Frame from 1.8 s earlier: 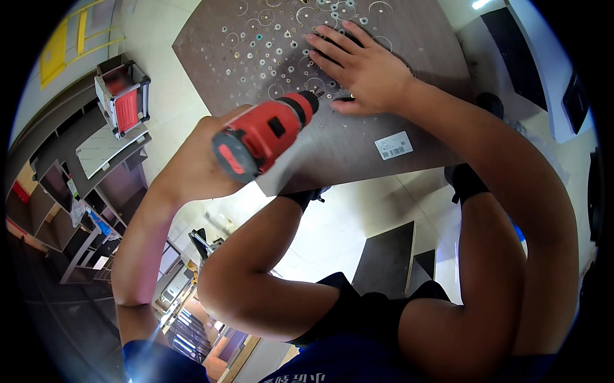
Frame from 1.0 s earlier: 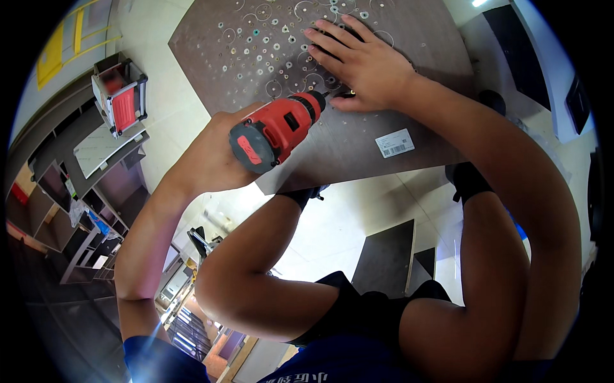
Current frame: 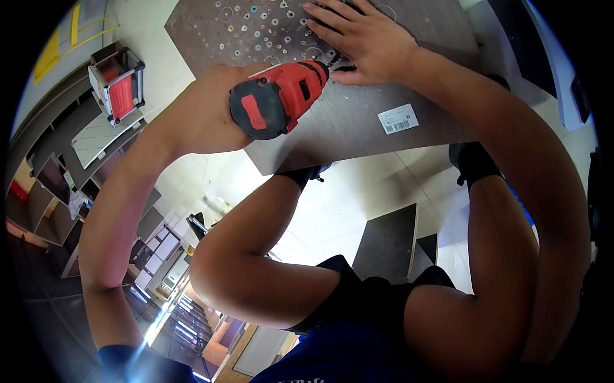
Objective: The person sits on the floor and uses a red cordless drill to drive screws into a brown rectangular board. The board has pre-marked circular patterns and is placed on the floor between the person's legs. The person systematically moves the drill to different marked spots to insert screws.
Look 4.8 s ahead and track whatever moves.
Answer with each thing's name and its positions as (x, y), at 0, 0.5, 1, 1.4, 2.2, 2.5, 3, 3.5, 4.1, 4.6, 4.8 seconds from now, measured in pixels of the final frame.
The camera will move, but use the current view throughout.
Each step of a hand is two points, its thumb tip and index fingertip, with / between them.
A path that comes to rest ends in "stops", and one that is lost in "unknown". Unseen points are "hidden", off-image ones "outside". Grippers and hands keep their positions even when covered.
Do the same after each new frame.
red cordless drill: (276, 99) (269, 104) (284, 100) (296, 94) (301, 98) (300, 98) (293, 112) (283, 51) (278, 56) (277, 43) (288, 49)
left hand: (263, 119)/(287, 86) (257, 129)/(276, 95) (281, 140)/(295, 96) (290, 125)/(300, 96) (285, 120)/(304, 87) (280, 117)/(298, 86) (283, 137)/(292, 105) (267, 96)/(275, 66) (264, 95)/(269, 70) (269, 84)/(272, 63) (275, 80)/(278, 59)
right hand: (337, 74)/(315, 23) (337, 74)/(314, 21) (375, 48)/outside (387, 49)/(371, 3) (389, 33)/outside (388, 28)/outside (387, 20)/outside (413, 14)/outside (407, 17)/outside outside outside

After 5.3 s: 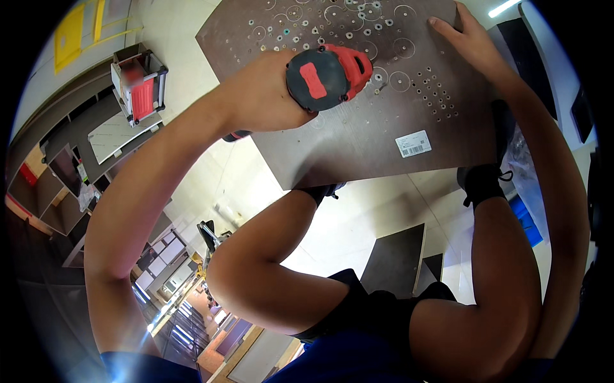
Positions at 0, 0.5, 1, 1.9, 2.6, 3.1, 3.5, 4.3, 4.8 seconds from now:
red cordless drill: (325, 78) (331, 81) (302, 65) (299, 71) (301, 69) (319, 65) (316, 64) (335, 65) (313, 66)
left hand: (305, 110)/(315, 86) (313, 105)/(327, 84) (291, 104)/(305, 77) (289, 113)/(301, 83) (290, 101)/(302, 75) (311, 109)/(318, 89) (309, 103)/(318, 74) (298, 99)/(314, 72) (295, 101)/(315, 73)

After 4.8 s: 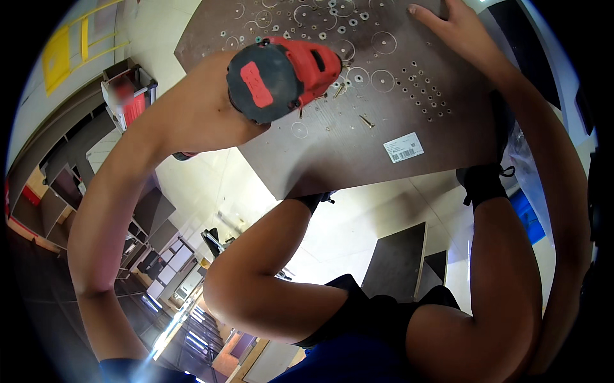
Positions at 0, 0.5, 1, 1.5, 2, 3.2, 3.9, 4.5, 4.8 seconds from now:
red cordless drill: (280, 79) (262, 88) (271, 96) (273, 81) (266, 80) (250, 86) (260, 90) (262, 90) (251, 90)
left hand: (264, 120)/(283, 86) (250, 137)/(262, 96) (254, 137)/(267, 100) (255, 121)/(272, 93) (252, 129)/(267, 98) (246, 129)/(254, 104) (244, 120)/(257, 93) (246, 124)/(253, 97) (235, 125)/(244, 101)

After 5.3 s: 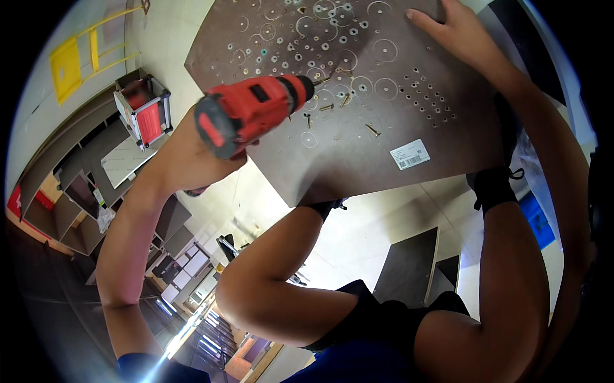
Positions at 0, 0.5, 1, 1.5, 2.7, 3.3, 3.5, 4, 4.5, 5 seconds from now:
red cordless drill: (248, 113) (261, 101) (260, 99) (275, 78) (270, 95) (260, 82) (260, 81) (252, 81) (235, 86) (249, 99)
left hand: (238, 154)/(251, 126) (260, 138)/(274, 109) (261, 137)/(273, 111) (263, 124)/(266, 98) (249, 127)/(264, 97) (242, 119)/(253, 89) (244, 122)/(255, 92) (236, 118)/(253, 91) (226, 129)/(247, 99) (244, 135)/(263, 101)
right hand: (414, 14)/outside (410, 15)/outside (411, 13)/outside (417, 13)/outside (407, 15)/outside (412, 13)/outside (413, 14)/outside (413, 14)/outside (415, 15)/(436, 0) (386, 57)/(361, 10)

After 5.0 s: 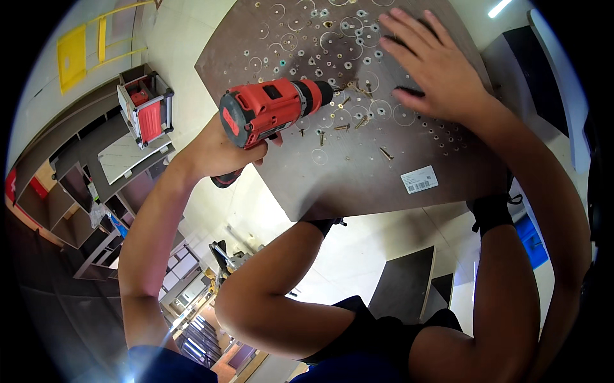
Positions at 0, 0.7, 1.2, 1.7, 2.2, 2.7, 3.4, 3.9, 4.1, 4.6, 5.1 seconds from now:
red cordless drill: (267, 111) (269, 112) (276, 97) (284, 103) (287, 118) (289, 111) (273, 112) (276, 116) (275, 116) (278, 115) (276, 105)
left hand: (259, 148)/(280, 115) (265, 149)/(281, 123) (273, 142)/(278, 117) (269, 142)/(279, 117) (270, 142)/(284, 117) (266, 141)/(284, 115) (257, 152)/(267, 128) (261, 155)/(273, 131) (261, 154)/(271, 132) (264, 148)/(280, 119) (258, 142)/(267, 119)
right hand: (405, 82)/(387, 33) (390, 92)/(369, 47) (385, 93)/(369, 47) (383, 96)/(370, 49) (381, 96)/(368, 50) unknown

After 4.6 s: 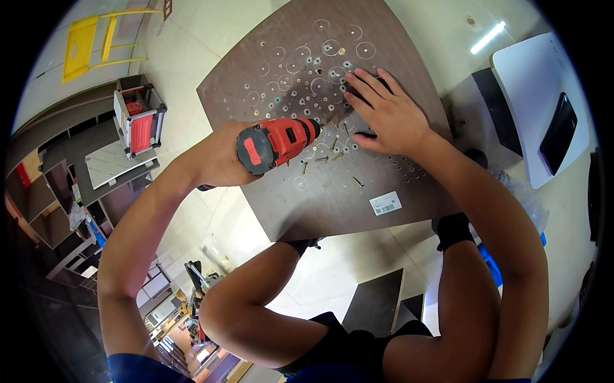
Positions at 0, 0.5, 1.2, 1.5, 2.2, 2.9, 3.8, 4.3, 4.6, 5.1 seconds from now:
red cordless drill: (273, 144) (272, 135) (273, 131) (273, 134) (259, 132) (271, 129) (273, 119) (280, 114) stops
left hand: (260, 170)/(274, 147) (254, 165)/(264, 146) (253, 163)/(266, 142) (254, 166)/(265, 144) (242, 164)/(263, 134) (253, 161)/(272, 133) (251, 143)/(260, 129) (251, 133)/(264, 119) (252, 132)/(270, 117) (256, 134)/(266, 121)

